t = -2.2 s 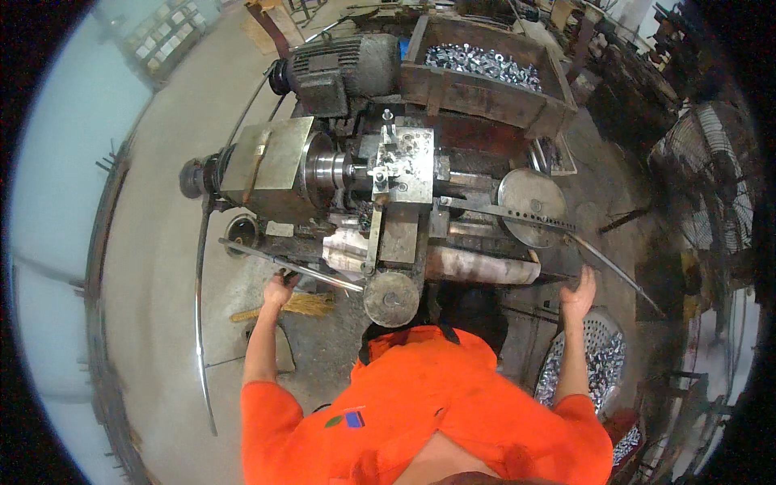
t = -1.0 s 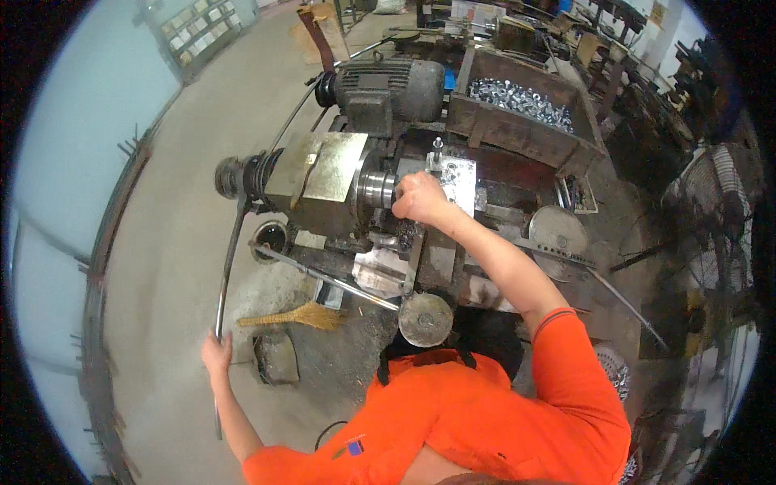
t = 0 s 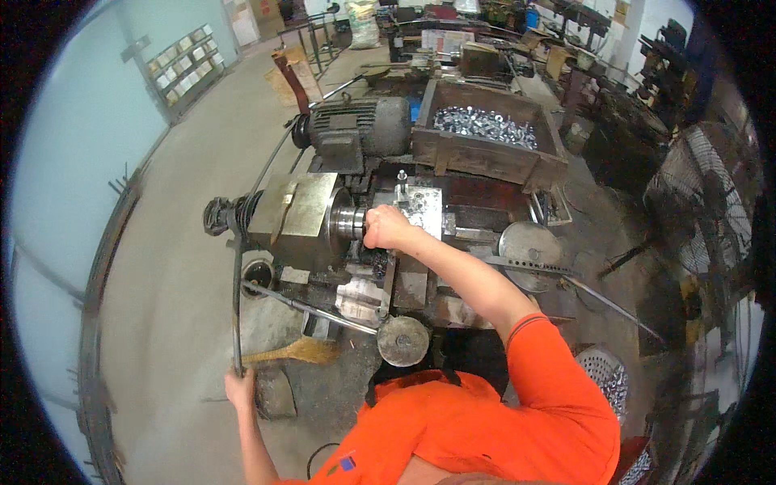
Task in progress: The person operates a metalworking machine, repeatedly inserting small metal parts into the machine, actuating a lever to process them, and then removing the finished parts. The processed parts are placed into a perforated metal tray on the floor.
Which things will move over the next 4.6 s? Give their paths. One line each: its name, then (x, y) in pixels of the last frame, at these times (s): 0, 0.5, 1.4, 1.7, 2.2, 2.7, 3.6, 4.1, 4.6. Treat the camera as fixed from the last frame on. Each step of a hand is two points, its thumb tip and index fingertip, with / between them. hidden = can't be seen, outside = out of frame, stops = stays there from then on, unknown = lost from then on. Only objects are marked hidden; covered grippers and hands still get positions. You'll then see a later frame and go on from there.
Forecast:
long steel chuck lever: (236, 309) (239, 284) (361, 338) (361, 338) (361, 338) (361, 338) (361, 338) (229, 335) (189, 317)
small shiny hex fitting: (367, 223) (448, 125) hidden hidden hidden hidden hidden hidden hidden
small shiny hex fitting: hidden hidden hidden (570, 385) (559, 335) (417, 284) (382, 220) (382, 215) (390, 216)
left hand: (250, 369)/(240, 370) (266, 332)/(253, 325) (333, 289)/(327, 285) (333, 289)/(326, 285) (349, 293)/(347, 289) (402, 285)/(425, 296) (243, 350)/(227, 337) (251, 368)/(243, 377) (190, 347)/(186, 343)
right hand: (376, 237)/(377, 231) (455, 170)/(448, 138) (573, 396)/(577, 392) (570, 397)/(573, 392) (561, 358)/(560, 342) (437, 324)/(418, 302) (383, 234)/(386, 229) (373, 221)/(379, 219) (380, 221)/(384, 217)

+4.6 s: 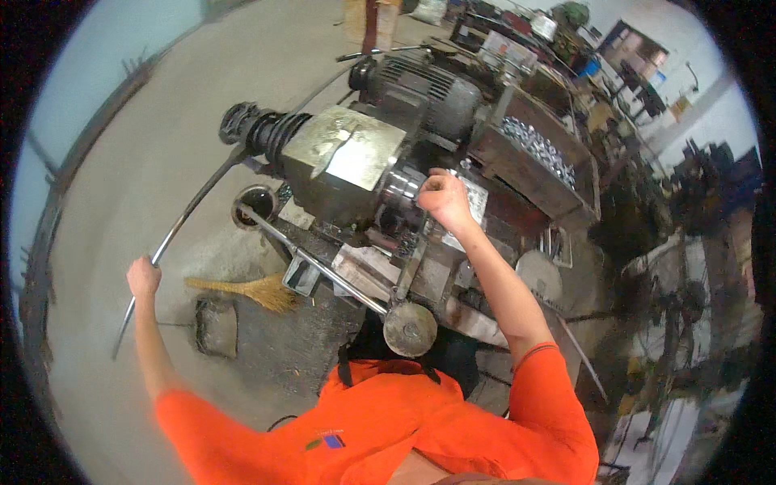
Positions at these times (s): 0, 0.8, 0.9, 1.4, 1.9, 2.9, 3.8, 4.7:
long steel chuck lever: (170, 236) (193, 261) (193, 261) (193, 261) (193, 261) (193, 261) (193, 261) (228, 237)
steel cross-slide lever with round hub: (321, 267) (321, 267) (321, 267) (305, 265) (303, 265) (317, 272) stops
steel feed lever with disc: (580, 352) (580, 348) (576, 347) (529, 359) (525, 357) (576, 354) stops
small shiny hex fitting: (423, 194) (403, 197) (403, 197) (403, 197) (403, 197) (403, 197) (406, 193) (424, 185)
left hand: (153, 265)/(150, 259) (272, 263)/(267, 254) (262, 249)/(257, 244) (275, 227)/(275, 233) (273, 227)/(273, 231) (302, 273)/(287, 275) (183, 260)/(174, 250) (221, 295)/(207, 288)
right hand: (424, 198)/(427, 195) (565, 341)/(574, 329) (568, 352)/(578, 345) (514, 396)/(519, 393) (510, 395)/(516, 391) (514, 366)/(521, 355) (419, 212)/(417, 204) (439, 199)/(444, 194)

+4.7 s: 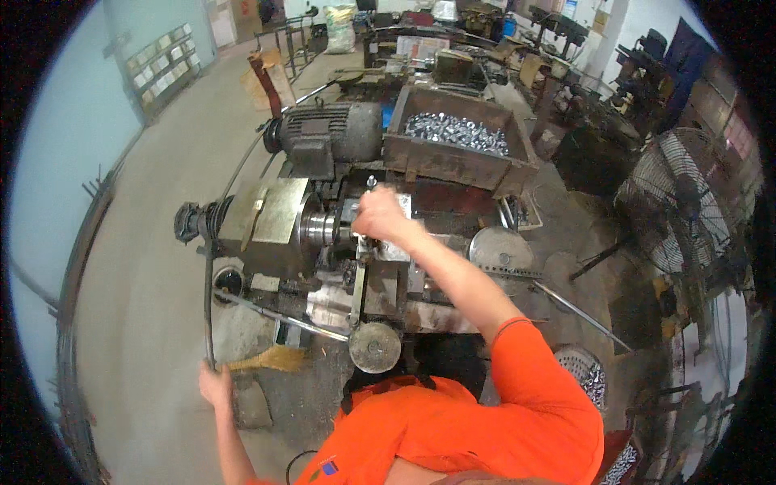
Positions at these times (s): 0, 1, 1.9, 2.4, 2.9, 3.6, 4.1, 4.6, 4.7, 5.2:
long steel chuck lever: (207, 315) (221, 340) (221, 340) (221, 340) (221, 340) (187, 339) (212, 347) (173, 333) (171, 338) (180, 346)
small shiny hex fitting: hidden hidden (538, 388) (519, 286) (349, 225) (364, 220) (350, 218) (365, 219) (357, 223) (350, 230)
left hand: (222, 365)/(209, 362) (313, 297)/(307, 299) (307, 293)/(301, 292) (303, 301)/(300, 294) (218, 387)/(210, 384) (194, 386)/(189, 383) (227, 385)/(219, 385) (165, 362)/(162, 357) (162, 363)/(160, 358) (178, 369)/(174, 371)
right hand: (365, 222)/(371, 216) (553, 388)/(556, 386) (541, 390)/(543, 391) (528, 309)/(515, 299) (353, 239)/(354, 232) (347, 217)/(357, 221) (335, 209)/(343, 215) (349, 220)/(351, 217) (343, 240)/(339, 228) (371, 396)/(333, 392)

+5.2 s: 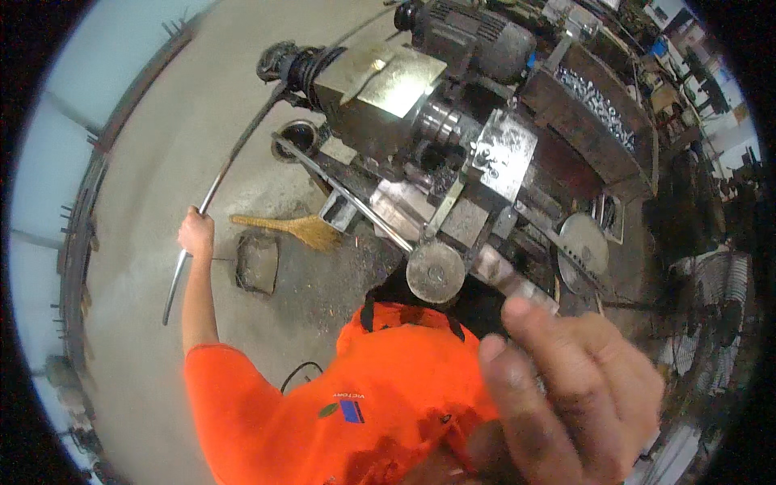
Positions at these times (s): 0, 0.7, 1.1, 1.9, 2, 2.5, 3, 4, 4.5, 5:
steel feed lever with disc: (609, 346) (609, 346) (609, 346) (605, 335) (603, 337) (558, 337) (557, 332) (608, 343) stops
small shiny hex fitting: (464, 138) (464, 138) (464, 138) (464, 138) (464, 138) (464, 138) (464, 138) (464, 138) (464, 138) (446, 133)
left hand: (202, 215)/(196, 217) (202, 217)/(197, 220) (241, 194)/(234, 189) (315, 197)/(311, 189) (309, 179)/(308, 180) (311, 159)/(312, 167) (311, 157)/(311, 174) (338, 211)/(324, 213) (326, 219)/(319, 209) (216, 202)/(206, 196)
right hand: (507, 378)/(488, 372) (579, 391)/(607, 352) (566, 345)/(581, 311) (597, 346)/(612, 333) (595, 357)/(607, 349) (534, 374)/(538, 375) (529, 372)/(536, 371) (534, 342)/(541, 332) (569, 272)/(575, 253) (446, 148)/(450, 142)

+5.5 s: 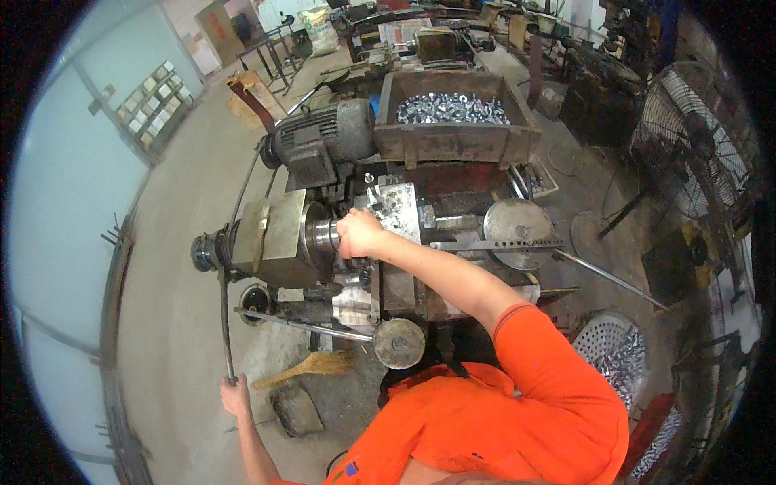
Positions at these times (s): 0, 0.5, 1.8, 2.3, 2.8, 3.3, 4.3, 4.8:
long steel chuck lever: (226, 333) (233, 331) (245, 333) (245, 333) (245, 333) (241, 364) (206, 358) (219, 370)
small shiny hex fitting: (341, 234) (379, 197) hidden hidden hidden hidden hidden hidden
small shiny hex fitting: hidden hidden hidden (591, 337) (512, 264) (357, 226) (362, 225) (356, 231)
left hand: (237, 378)/(231, 384) (254, 380)/(251, 381) (244, 362)/(250, 357) (238, 359)/(242, 355) (252, 369)/(250, 371) (274, 409)/(265, 410) (204, 389)/(201, 388) (320, 344)/(311, 340)
right hand: (350, 251)/(350, 241) (381, 213)/(387, 203) (576, 375)/(582, 370) (597, 341)/(591, 341) (530, 280)/(513, 275) (360, 235)/(362, 231) (353, 229)/(357, 225) (524, 241)/(520, 234)

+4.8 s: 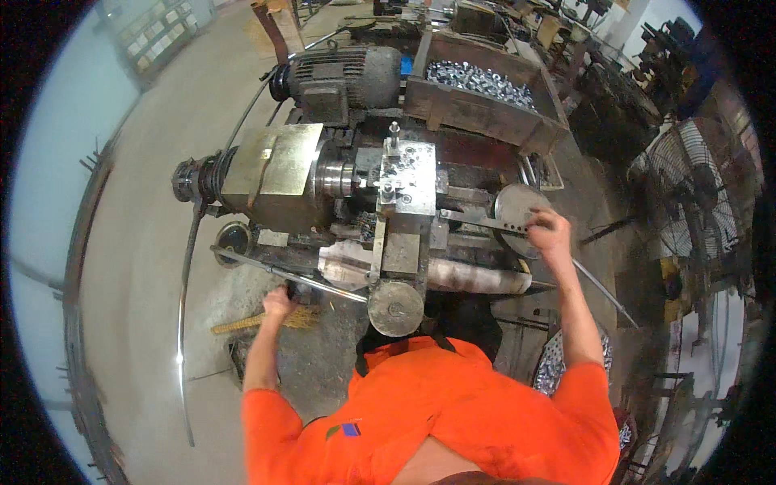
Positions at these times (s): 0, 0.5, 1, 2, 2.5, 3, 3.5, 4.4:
long steel chuck lever: (182, 309) (182, 309) (182, 309) (182, 309) (182, 309) (182, 309) (188, 318) (214, 293)
steel feed lever with disc: (600, 286) (588, 282) (545, 306) (597, 275) stops
left hand: (294, 296)/(284, 289) (245, 271)/(244, 272) (254, 254)/(258, 257) (249, 267)/(252, 272) (296, 290)/(289, 299) (279, 299)/(268, 292) (193, 348)/(182, 349) (232, 354)/(221, 360)
right hand: (532, 229)/(530, 221) (593, 302)/(599, 297) (539, 350)/(544, 351) (581, 286)/(597, 265) (528, 312)/(530, 298) (483, 219)/(477, 197) (361, 193)/(362, 188) (363, 190)/(370, 182)

